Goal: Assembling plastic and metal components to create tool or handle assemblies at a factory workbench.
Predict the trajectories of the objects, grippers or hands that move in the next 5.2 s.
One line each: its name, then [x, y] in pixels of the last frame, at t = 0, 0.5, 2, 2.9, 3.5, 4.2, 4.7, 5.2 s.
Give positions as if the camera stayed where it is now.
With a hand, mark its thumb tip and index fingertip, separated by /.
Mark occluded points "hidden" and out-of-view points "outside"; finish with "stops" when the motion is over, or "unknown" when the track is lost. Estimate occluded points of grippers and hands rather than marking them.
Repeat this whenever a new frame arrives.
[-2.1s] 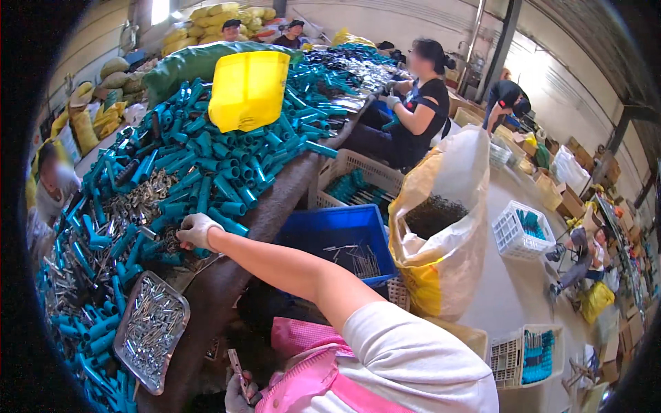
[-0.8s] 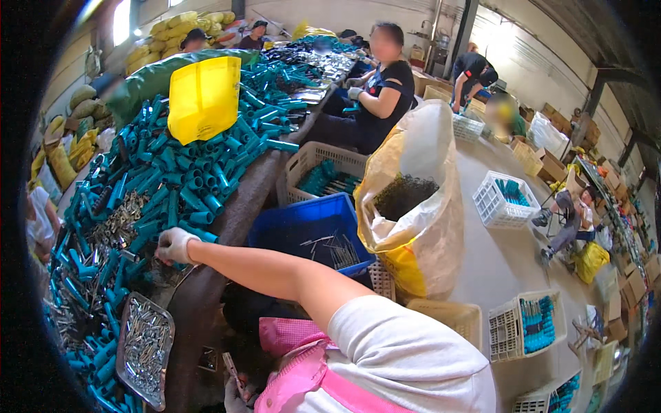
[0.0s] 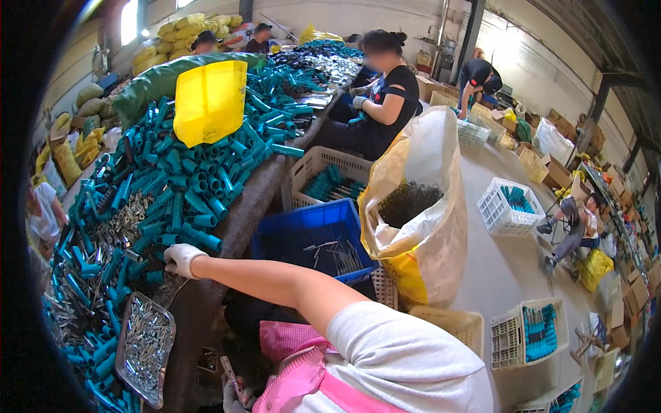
silver metal tube: [229, 373] [227, 372] [239, 379] [239, 379] [241, 377] [244, 377] [246, 377] [248, 372]
left hand: [228, 380]/[239, 379] [228, 382]/[239, 380] [236, 387]/[234, 381] [238, 385]/[233, 378] [241, 384]/[236, 377] [243, 384]/[238, 377] [246, 383]/[243, 377] [251, 378]/[253, 372]
right hand: [168, 266]/[170, 258] [174, 283]/[169, 266] [169, 265]/[154, 235] [229, 137]/[255, 116] [230, 145]/[254, 123] [229, 150]/[250, 128] [231, 153]/[250, 130] [238, 155]/[242, 136]

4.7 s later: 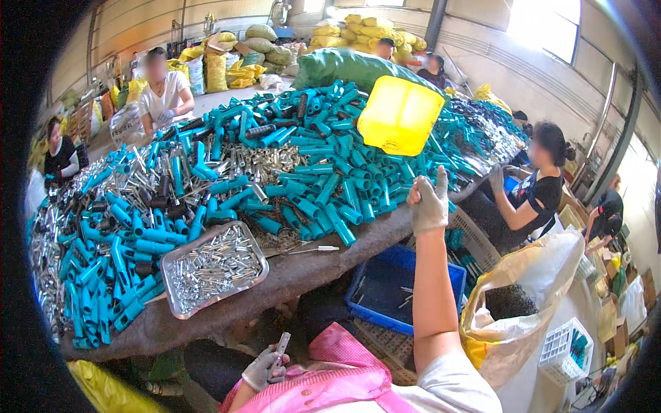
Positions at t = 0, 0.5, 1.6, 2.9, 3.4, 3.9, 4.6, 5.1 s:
silver metal tube: [280, 350] [285, 349] [260, 339] hidden hidden hidden hidden hidden
left hand: [277, 354]/[277, 348] [285, 355]/[290, 351] [258, 347]/[264, 335] [247, 244]/[257, 220] [248, 195]/[251, 209] [258, 203]/[260, 211] [248, 189]/[251, 203] [234, 184]/[248, 195]
right hand: [421, 180]/[440, 168] [419, 183]/[429, 168] [387, 194]/[396, 177] [270, 235]/[264, 221] [274, 215]/[274, 204] [288, 207]/[289, 200] [293, 215]/[289, 212] [272, 210]/[277, 188]

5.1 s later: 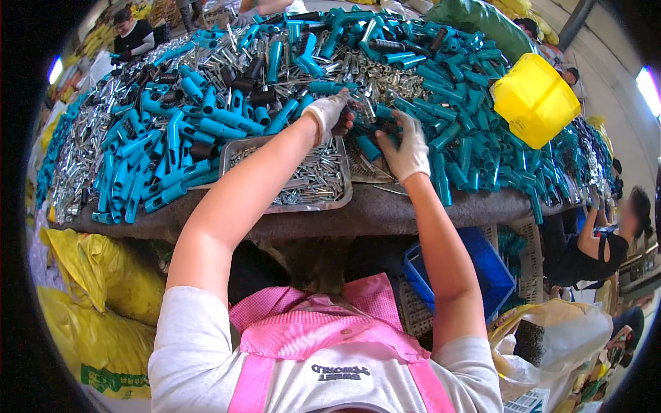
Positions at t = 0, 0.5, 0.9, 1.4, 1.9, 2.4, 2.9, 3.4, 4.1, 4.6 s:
silver metal tube: hidden hidden hidden [274, 188] [284, 185] [294, 189] [287, 212] [290, 230] [255, 222] [252, 225]
teal slotted plastic sleeve: hidden hidden hidden hidden hidden hidden hidden hidden [340, 109] [327, 151]
small wire spring: hidden hidden hidden hidden hidden [317, 189] [314, 208] [317, 206] hidden hidden
left hand: [346, 90]/[358, 106] [345, 103]/[343, 104] [374, 142]/[390, 107] [297, 134]/[296, 125] [284, 197]/[287, 178] [296, 198]/[304, 187] [288, 205]/[301, 199] [282, 232]/[293, 224] [249, 228]/[259, 220] [246, 228]/[257, 221]
right hand: [382, 135]/[397, 114] [373, 141]/[377, 122] [381, 134]/[379, 136] [410, 163]/[410, 152] [362, 186]/[357, 181] [316, 178]/[312, 173] [313, 177]/[314, 186] [316, 199]/[316, 206] [352, 111]/[347, 97] [349, 147]/[344, 141]

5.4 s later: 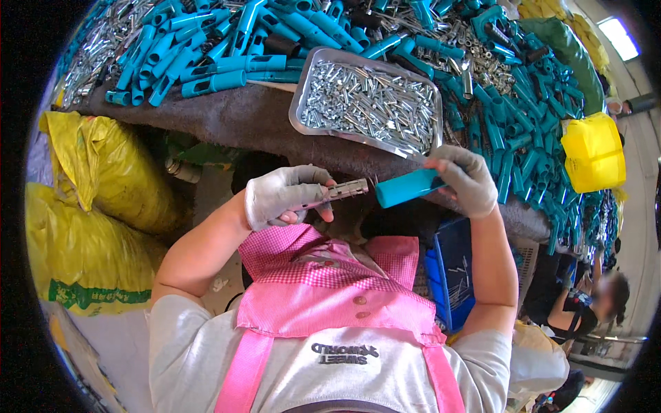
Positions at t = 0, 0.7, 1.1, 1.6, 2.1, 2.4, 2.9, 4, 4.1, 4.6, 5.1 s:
silver metal tube: [334, 194] [321, 215] [307, 228] hidden hidden hidden hidden [288, 221] [286, 223] [295, 222] [281, 224]
teal slotted plastic sleeve: [410, 187] [369, 204] [350, 212] [338, 171] [344, 165] [351, 163] [356, 169] [298, 156] [297, 158] [313, 161] [286, 161]
left hand: [323, 195]/[331, 189] [340, 189]/[351, 202] [350, 197]/[357, 202] [320, 169]/[335, 174] [328, 165]/[340, 173] [336, 169]/[346, 168] [341, 198]/[343, 168] [281, 151]/[310, 158] [281, 152]/[309, 160] [299, 158]/[319, 157] [280, 159]/[296, 160]
right hand: [439, 163]/[430, 168] [400, 173]/[385, 188] [377, 172]/[363, 186] [403, 110]/[402, 101] [362, 171]/[362, 161] [355, 182]/[358, 170] [360, 177]/[355, 162] [345, 96]/[345, 89] [349, 96]/[348, 91] [323, 169]/[327, 163] [337, 99]/[338, 90]

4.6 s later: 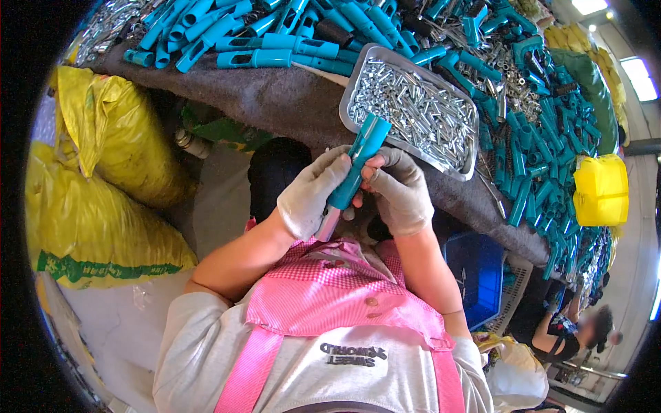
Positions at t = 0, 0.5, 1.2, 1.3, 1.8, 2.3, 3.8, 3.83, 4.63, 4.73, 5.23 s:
silver metal tube: [329, 222] [312, 222] [325, 235] [328, 240] [332, 252] [337, 226] hidden hidden hidden hidden hidden
teal slotted plastic sleeve: [358, 162] [326, 156] [361, 161] [369, 169] [378, 193] [360, 171] [373, 188] [374, 189] [384, 207] [387, 207] [358, 194]
black printed grip: hidden hidden hidden hidden hidden hidden [437, 192] [437, 193] [419, 215] [418, 212] [388, 182]
left hand: [345, 157]/[362, 159] [322, 154]/[335, 157] [346, 148]/[387, 148] [355, 155]/[396, 160] [371, 179]/[406, 198] [340, 177]/[366, 173] [364, 203]/[370, 176] [366, 205]/[372, 178] [381, 224]/[400, 193] [384, 222]/[409, 186] [379, 203]/[377, 165]
right hand: [368, 172]/[373, 167] [383, 102]/[385, 93] [382, 181]/[381, 174] [387, 188]/[386, 181] [394, 208]/[376, 191] [321, 236]/[322, 225] [435, 210]/[458, 169] [438, 212]/[459, 169] [419, 222]/[419, 196] [425, 212]/[417, 194] [473, 104]/[474, 96]

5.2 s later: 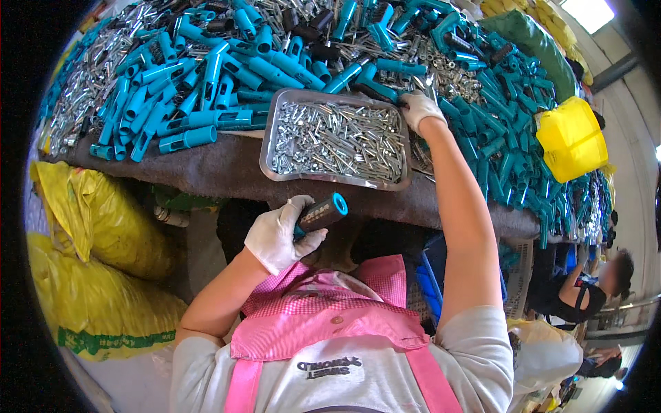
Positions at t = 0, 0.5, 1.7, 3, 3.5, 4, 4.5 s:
teal slotted plastic sleeve: [299, 231] [295, 223] [301, 226] [282, 239] [293, 288] [297, 290] [300, 292]
black printed grip: [323, 213] [318, 206] [323, 210] [305, 226] [317, 282] [324, 300] [322, 288]
teal plastic head piece: hidden hidden hidden [390, 217] [373, 275] [367, 281] [369, 289]
left hand: [321, 234]/[308, 201] [320, 223]/[307, 194] [325, 226]/[315, 199] [299, 242]/[295, 220] [313, 304]/[311, 275] [316, 321]/[325, 306] [319, 309]/[316, 279]
right hand: [403, 106]/[402, 98] [440, 111]/[446, 109] [417, 136]/[418, 125] [399, 232]/[394, 202] [379, 294]/[369, 269] [368, 290]/[356, 287] [370, 304]/[359, 285]

